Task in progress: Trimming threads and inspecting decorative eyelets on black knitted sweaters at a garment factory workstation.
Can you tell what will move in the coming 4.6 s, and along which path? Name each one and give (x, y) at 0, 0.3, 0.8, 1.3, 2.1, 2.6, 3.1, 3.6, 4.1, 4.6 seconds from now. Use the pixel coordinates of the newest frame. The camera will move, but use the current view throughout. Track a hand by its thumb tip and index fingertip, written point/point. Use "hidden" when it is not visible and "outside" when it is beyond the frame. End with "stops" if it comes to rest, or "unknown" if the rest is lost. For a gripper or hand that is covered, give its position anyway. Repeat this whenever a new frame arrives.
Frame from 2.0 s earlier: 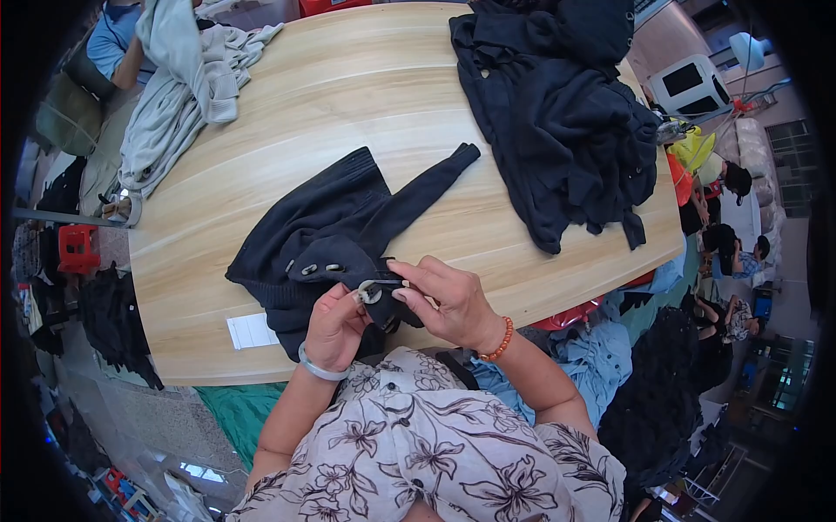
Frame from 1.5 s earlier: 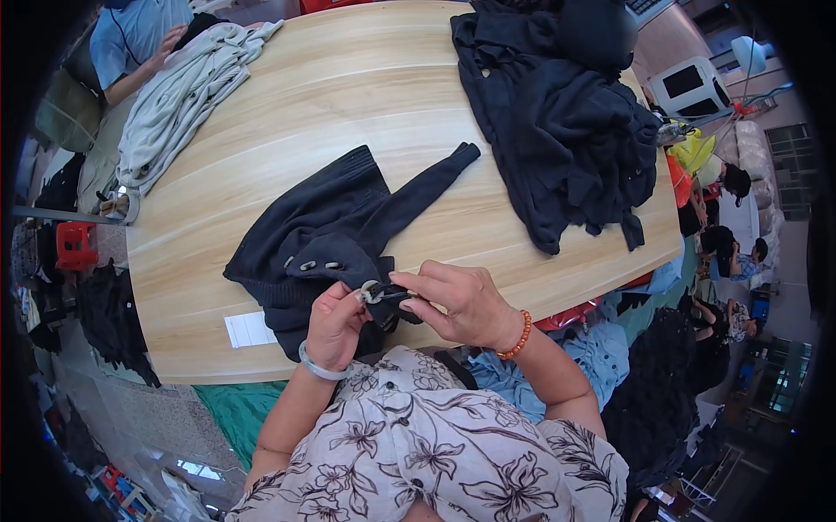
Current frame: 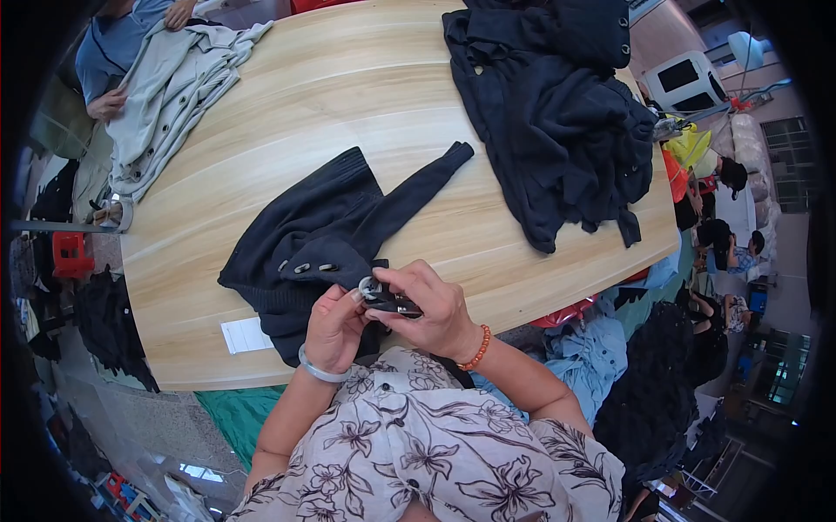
black knitted sweater: (320, 248) (321, 248) (319, 249) (319, 241) (315, 247) (315, 248) (316, 249) (317, 250) (298, 252) (294, 259)
small thread snips: (395, 303) (404, 284) (392, 292) (392, 291) (381, 316) (381, 291) (382, 290) (385, 292) (398, 279) (383, 285)
left hand: (355, 289)/(363, 280) (360, 290)/(364, 282) (363, 293)/(362, 281) (365, 299)/(347, 267) (356, 292)/(357, 274) (361, 294)/(364, 275) unknown
right hand: (379, 311)/(383, 275) (381, 289)/(381, 265) (380, 291)/(383, 283) (380, 292)/(382, 287) (385, 326)/(379, 302) (396, 302)/(395, 282) (393, 299)/(395, 282) (396, 300)/(399, 286) (399, 290)/(406, 275) (386, 288)/(380, 276)

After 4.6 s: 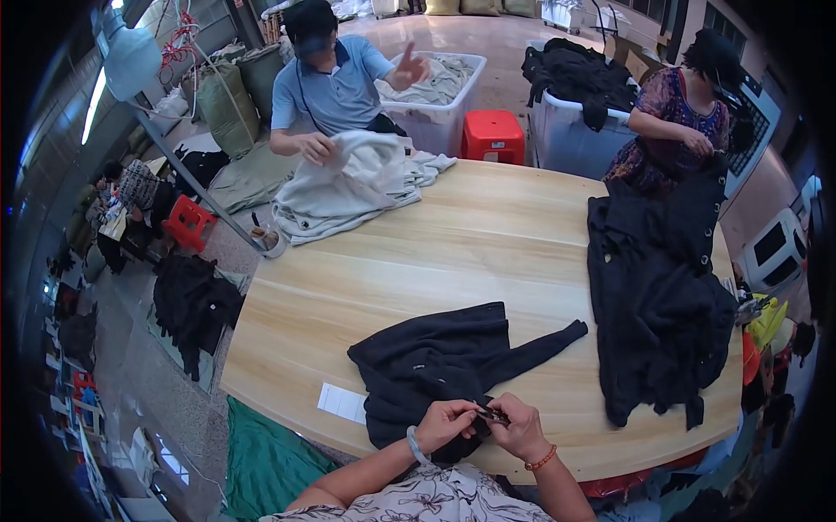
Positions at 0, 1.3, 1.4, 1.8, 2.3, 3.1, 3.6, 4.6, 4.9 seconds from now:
black knitted sweater: (428, 368) (438, 367) (439, 368) (453, 362) (452, 365) (446, 362) (447, 350) (444, 362) (453, 365)
small thread snips: (491, 414) (475, 428) (477, 430) (529, 414) (501, 421) (491, 401) (498, 390) (499, 420) (491, 416)
left hand: (473, 413)/(483, 409) (452, 410)/(450, 400) (454, 410)/(452, 400) (468, 413)/(473, 400) (476, 423)/(483, 415) (467, 401)/(470, 394) (473, 395)/(466, 386) (462, 406)/(467, 389) (468, 416)/(476, 398)
right hand: (492, 417)/(492, 407) (463, 429)/(473, 417) (465, 431)/(474, 418) (507, 410)/(516, 394) (489, 420)/(494, 402) (478, 395)/(481, 390) (482, 387)/(485, 386) (490, 432)/(499, 407) (494, 428)/(503, 413)

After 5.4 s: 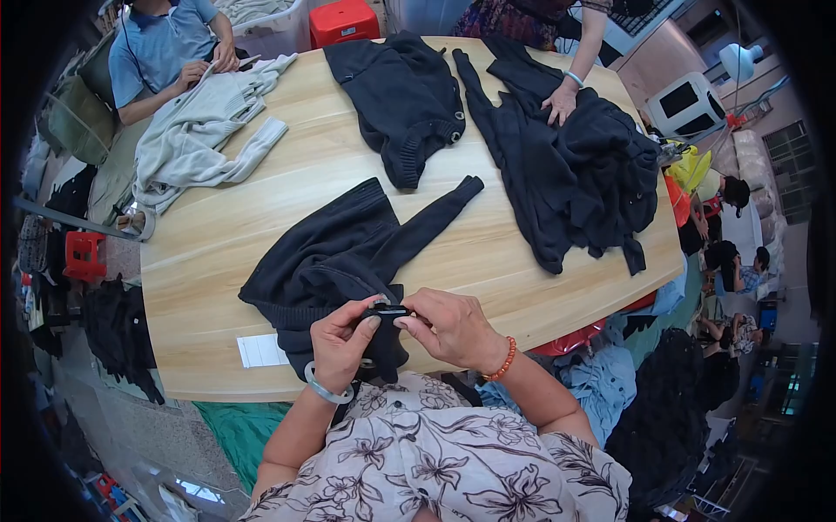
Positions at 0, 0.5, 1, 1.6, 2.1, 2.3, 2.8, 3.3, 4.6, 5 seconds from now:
small thread snips: (393, 311) (399, 310) (398, 297) (385, 293) (393, 319) (415, 316) (397, 315) (421, 307) (396, 314) (402, 309)
left hand: (376, 320)/(378, 297) (377, 319)/(375, 297) (377, 307)/(377, 288) (376, 301)/(374, 287) (375, 309)/(373, 292) (360, 302)/(359, 280) (380, 320)/(378, 295) (382, 316)/(384, 293) (366, 289)/(350, 266) (377, 309)/(378, 288)
right hand: (403, 323)/(408, 309) (403, 318)/(410, 311) (401, 306)/(413, 301) (380, 293)/(391, 295) (383, 321)/(389, 311) (397, 324)/(404, 312) (400, 326)/(411, 314) (396, 316)/(394, 301) (388, 315)/(385, 285) (394, 317)/(392, 293)

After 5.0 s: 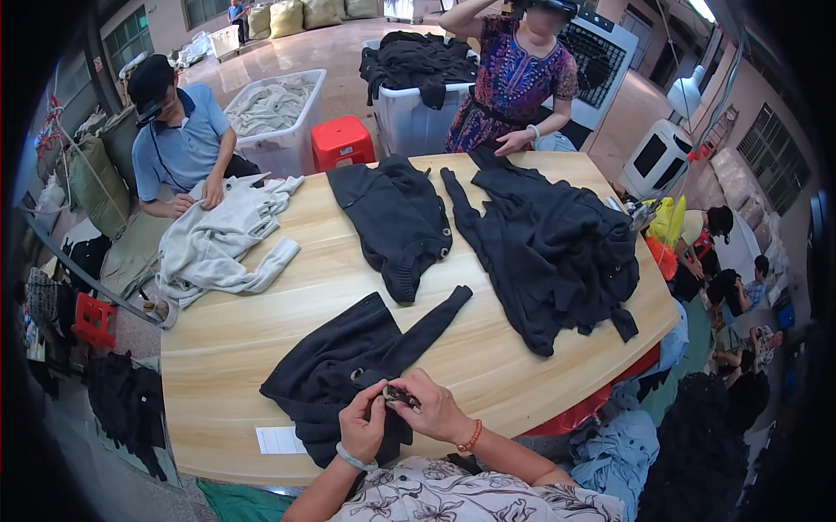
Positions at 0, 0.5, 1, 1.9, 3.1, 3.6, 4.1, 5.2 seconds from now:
small thread snips: (404, 397) (420, 398) (422, 406) (412, 411) (420, 397) (417, 396) (403, 392) (432, 400)
left hand: (382, 397)/(383, 380) (389, 409)/(392, 386) (381, 408)/(390, 393) (392, 411)/(402, 395) (388, 405)/(399, 393) (394, 403)/(401, 390) (374, 398)/(380, 388) (401, 414)/(396, 394)
right hand: (397, 403)/(394, 384) (405, 398)/(405, 397) (412, 417)/(408, 390) (424, 419)/(422, 406) (410, 403)/(408, 388) (409, 398)/(412, 393) (393, 393)/(400, 393) (416, 403)/(422, 401)

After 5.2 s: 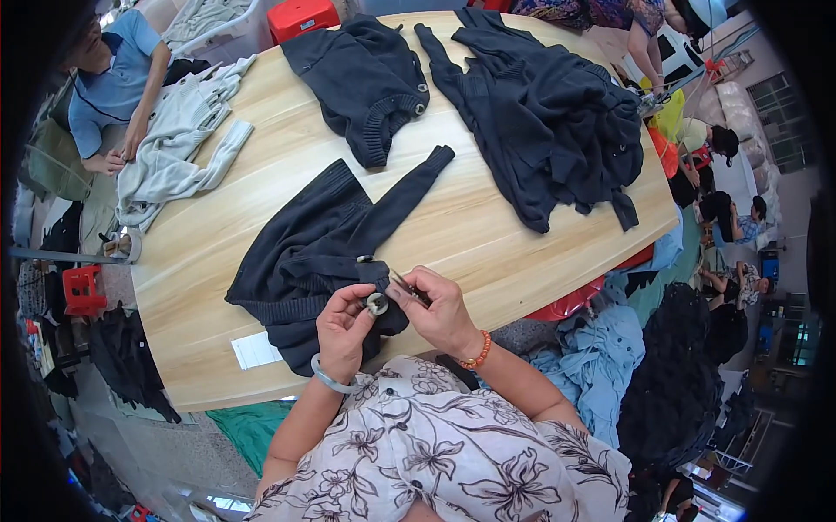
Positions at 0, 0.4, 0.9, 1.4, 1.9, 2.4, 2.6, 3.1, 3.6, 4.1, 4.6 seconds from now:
black knitted sweater: (311, 261) (310, 261) (314, 261) (325, 256) (308, 260) (376, 280) (407, 272) (449, 275) (487, 266) (446, 232) (354, 283)
small thread snips: (410, 290) (406, 304) (402, 293) (412, 288) (431, 289) hidden hidden hidden hidden hidden hidden
left hand: (375, 309)/(368, 285) (368, 303)/(364, 279) (380, 303)/(375, 280) (369, 291)/(365, 275) (368, 290)/(372, 273) (336, 297)/(310, 262) (354, 301)/(335, 266) (432, 304)/(431, 273) (523, 300)/(529, 292) (182, 283)/(171, 239) (260, 301)/(235, 285)
right hand: (391, 295)/(398, 291) (403, 313)/(401, 287) (406, 302)/(401, 281) (387, 308)/(401, 274) (402, 314)/(410, 269) (594, 268)/(596, 252) (634, 264)/(633, 246) (704, 307)/(713, 282) (726, 292)/(732, 275) (687, 211)/(701, 193) (445, 283)/(434, 275)

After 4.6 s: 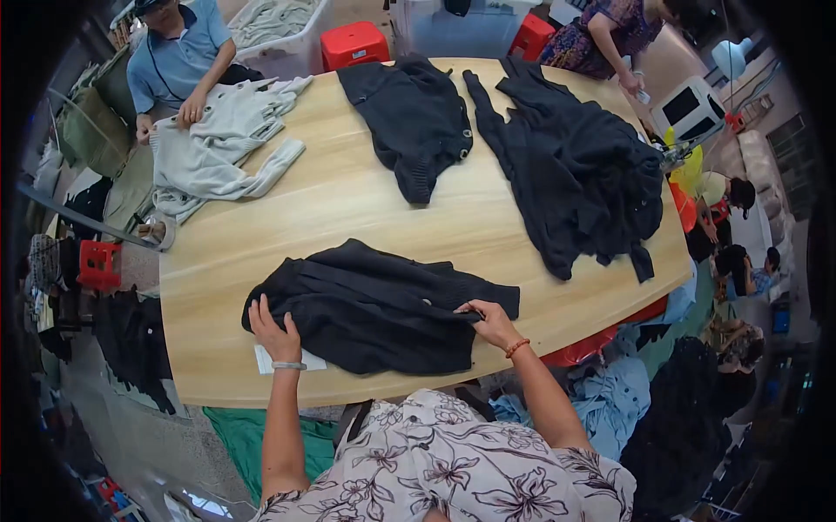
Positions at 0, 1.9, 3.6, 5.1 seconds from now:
black knitted sweater: (379, 311) (314, 315) stops
small thread snips: hidden (532, 316) (492, 251) hidden
black knitted sweater: (584, 176) (594, 169) (450, 289) (452, 302)
left hand: (288, 315)/(266, 295) (515, 257)/(510, 245) (401, 262)/(394, 228) (424, 324)/(415, 322)
right hand: (469, 318)/(460, 309) (531, 320)/(529, 308) (485, 257)/(483, 240) (498, 172)/(488, 165)

